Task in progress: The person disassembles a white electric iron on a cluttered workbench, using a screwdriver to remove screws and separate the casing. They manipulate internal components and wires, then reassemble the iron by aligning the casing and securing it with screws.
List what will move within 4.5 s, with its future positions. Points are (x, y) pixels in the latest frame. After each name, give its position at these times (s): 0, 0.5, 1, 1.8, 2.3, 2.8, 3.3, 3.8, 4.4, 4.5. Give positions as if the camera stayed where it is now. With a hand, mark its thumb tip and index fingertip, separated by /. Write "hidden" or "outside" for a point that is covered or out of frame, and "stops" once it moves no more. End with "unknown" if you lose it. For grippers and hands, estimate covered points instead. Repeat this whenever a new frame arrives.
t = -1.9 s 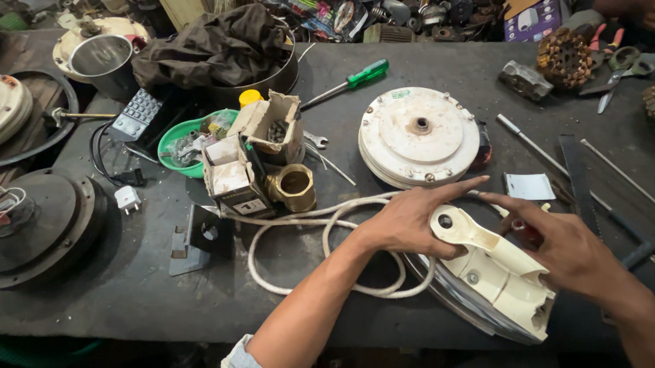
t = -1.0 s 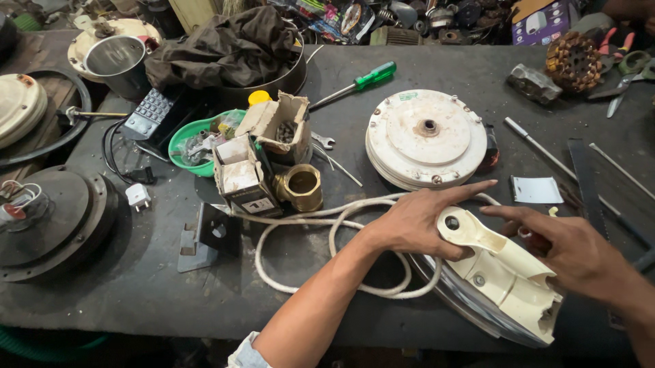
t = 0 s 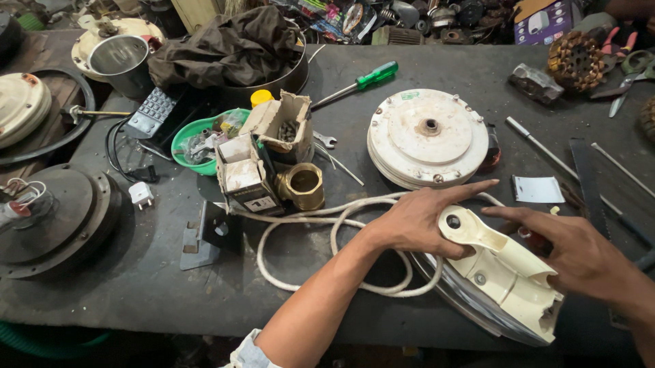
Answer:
small red-capped screwdriver: (532, 238) (531, 237) (531, 232) (529, 236) (526, 232) (540, 230) (536, 247) (543, 245) (548, 250) (546, 251)
right hand: (501, 257)/(487, 206) (498, 254)/(487, 206) (499, 255)/(488, 203) (499, 259)/(485, 207) (497, 255)/(482, 203) (508, 258)/(493, 200) (515, 271)/(505, 246) (518, 264)/(512, 242) (523, 271)/(510, 242) (521, 271)/(510, 245)

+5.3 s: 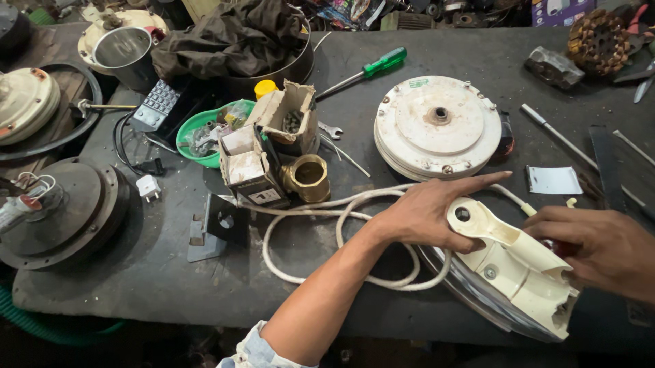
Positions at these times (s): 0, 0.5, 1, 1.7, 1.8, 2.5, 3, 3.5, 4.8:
cream and chrome electric iron body: (506, 270) (506, 269) (507, 271) (520, 275) (521, 275) (515, 272) (520, 262) (517, 259) (518, 257)
small red-capped screwdriver: (556, 246) (566, 242) (573, 241) (646, 251) (639, 250) outside (583, 272) (558, 269) (553, 261)
silver screw with washer: (490, 272) (490, 272) (490, 272) (490, 272) (490, 272) (490, 272) (490, 272) (505, 266) (505, 264)
left hand: (471, 250)/(507, 171) (472, 249)/(508, 169) (473, 250)/(509, 170) (479, 251)/(515, 173) (479, 251)/(516, 173) (481, 245)/(509, 167) (502, 251)/(511, 168) stops
right hand: (537, 265)/(518, 241) (534, 261)/(527, 239) (536, 245)/(528, 229) (612, 249)/(616, 229) (609, 252)/(615, 230) (618, 274)/(632, 250) (551, 286)/(604, 242) (524, 283)/(568, 244) (524, 274)/(554, 237)

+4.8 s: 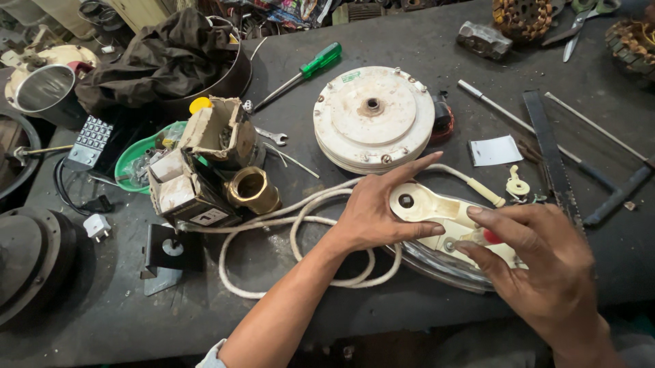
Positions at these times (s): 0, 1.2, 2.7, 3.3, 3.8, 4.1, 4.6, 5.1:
small red-capped screwdriver: (483, 236) (486, 239) (477, 243) (476, 244) (480, 237) (478, 246) (481, 240) (476, 248)
right hand: (462, 253)/(479, 213) (469, 257)/(483, 213) (471, 258)/(471, 227) (474, 257)/(468, 220) (479, 255)/(476, 212) (467, 260)/(469, 220) (471, 257)/(477, 216) (472, 265)/(471, 230)

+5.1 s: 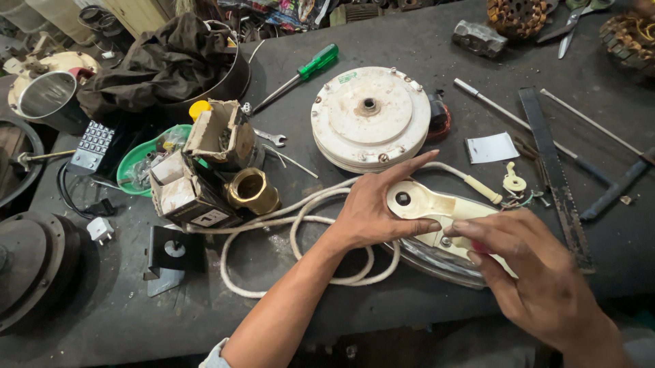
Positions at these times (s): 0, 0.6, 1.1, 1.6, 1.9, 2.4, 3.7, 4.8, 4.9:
cream and chrome electric iron body: (444, 231) (444, 231) (456, 238) (450, 226) (450, 225) (448, 225) (448, 223) (454, 234) (457, 235)
small red-capped screwdriver: (472, 244) (469, 246) (534, 261) (464, 265) (465, 261) (470, 262) (468, 258) (528, 260) (579, 240)
silver screw with washer: (445, 241) (444, 241) (445, 242) hidden hidden hidden hidden hidden (538, 218)
right hand: (468, 261)/(466, 227) (451, 260)/(459, 221) (499, 259)/(514, 226) (449, 256)/(457, 247) (450, 260)/(462, 242) (449, 257)/(467, 251) (451, 258)/(474, 257) (504, 253)/(514, 231) (531, 226)/(542, 211)

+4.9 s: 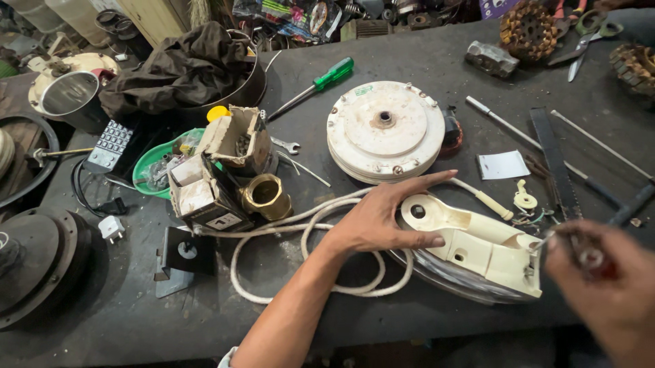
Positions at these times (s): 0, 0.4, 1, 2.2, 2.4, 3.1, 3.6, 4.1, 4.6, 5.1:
cream and chrome electric iron body: (471, 248) (471, 251) (475, 251) (466, 246) (467, 247) (455, 253) stops
small red-capped screwdriver: (591, 258) (558, 217) (615, 257) (554, 262) (563, 266) (540, 295) (561, 300) (545, 301) (540, 303) (539, 306)
left hand: (438, 246)/(450, 172) (436, 251)/(439, 194) (441, 246)/(439, 201) (427, 244)/(441, 196) (422, 243)/(438, 196) (417, 229)/(421, 181) (415, 228)/(428, 190) (417, 229)/(428, 194) stops
right hand: (542, 243)/(553, 228) (542, 212)/(553, 200) (590, 239)/(584, 228) (509, 298)/(522, 220) (526, 313)/(523, 219) (490, 328)/(510, 241) (527, 285)/(532, 269) (514, 282)/(524, 272) stops

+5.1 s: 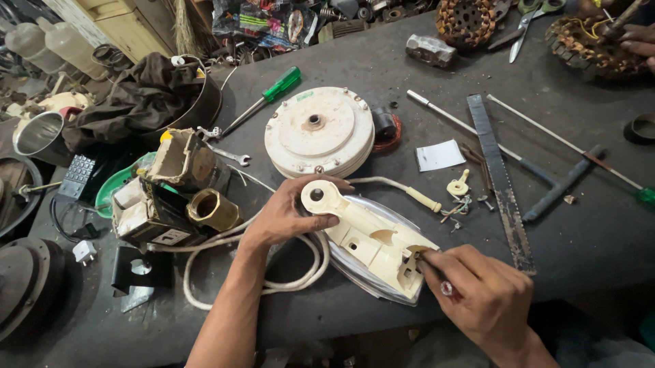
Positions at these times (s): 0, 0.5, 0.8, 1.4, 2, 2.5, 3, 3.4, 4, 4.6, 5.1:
cream and chrome electric iron body: (368, 242) (368, 242) (367, 243) (369, 243) (369, 243) (368, 243) (369, 244) (368, 243) (368, 242) (362, 240) (334, 222)
small red-capped screwdriver: (446, 287) (448, 286) (447, 288) (450, 287) (454, 286) (448, 287) (480, 249) (478, 242) stops
small metal screw: (417, 258) (417, 258) (417, 258) (418, 257) (419, 257) (418, 258) (458, 228) stops
left hand: (335, 225)/(346, 189) (334, 225)/(345, 189) (334, 225)/(345, 189) (334, 226)/(346, 189) (335, 226)/(347, 189) (335, 226)/(346, 189) (331, 223)/(343, 193) (329, 219)/(340, 195) (331, 215)/(336, 175) (309, 203)/(319, 164) (278, 194)/(289, 155)
right hand: (424, 268)/(430, 256) (423, 269)/(432, 256) (423, 268)/(430, 257) (425, 265)/(431, 256) (425, 265)/(430, 256) (425, 268)/(432, 258) (461, 241)/(470, 231) (461, 235)/(471, 225) stops

